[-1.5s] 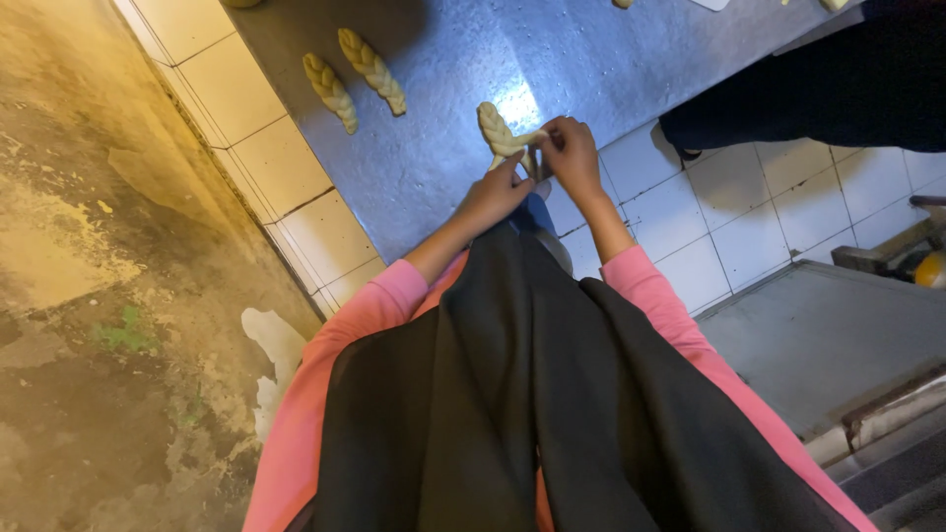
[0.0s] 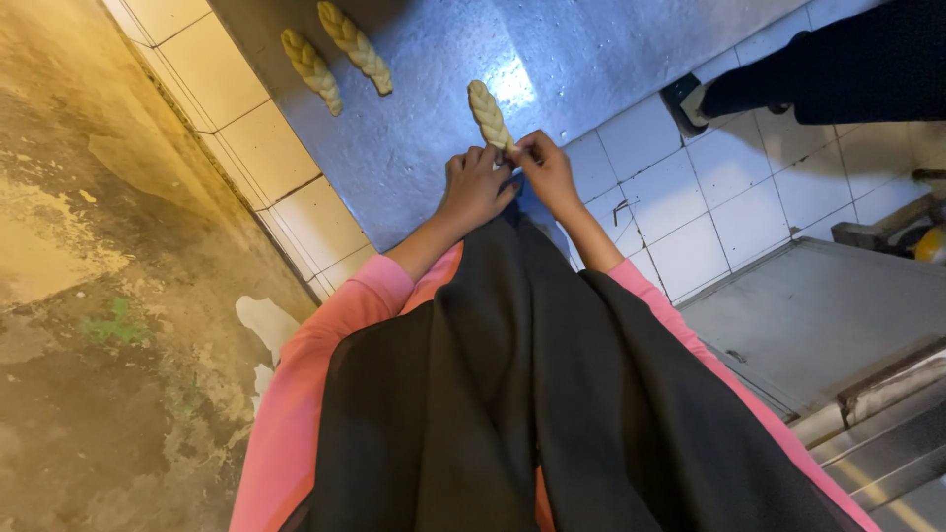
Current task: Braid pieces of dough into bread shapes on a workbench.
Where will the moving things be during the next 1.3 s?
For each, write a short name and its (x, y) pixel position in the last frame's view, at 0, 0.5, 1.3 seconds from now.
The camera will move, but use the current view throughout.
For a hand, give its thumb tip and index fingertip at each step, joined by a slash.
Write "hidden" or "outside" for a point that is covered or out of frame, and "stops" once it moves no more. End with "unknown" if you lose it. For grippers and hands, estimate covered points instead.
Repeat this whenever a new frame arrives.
left hand: (514, 189)/(510, 172) (489, 165)/(486, 159) (493, 191)/(498, 181)
right hand: (516, 150)/(518, 149) (504, 185)/(506, 169) (511, 174)/(518, 171)

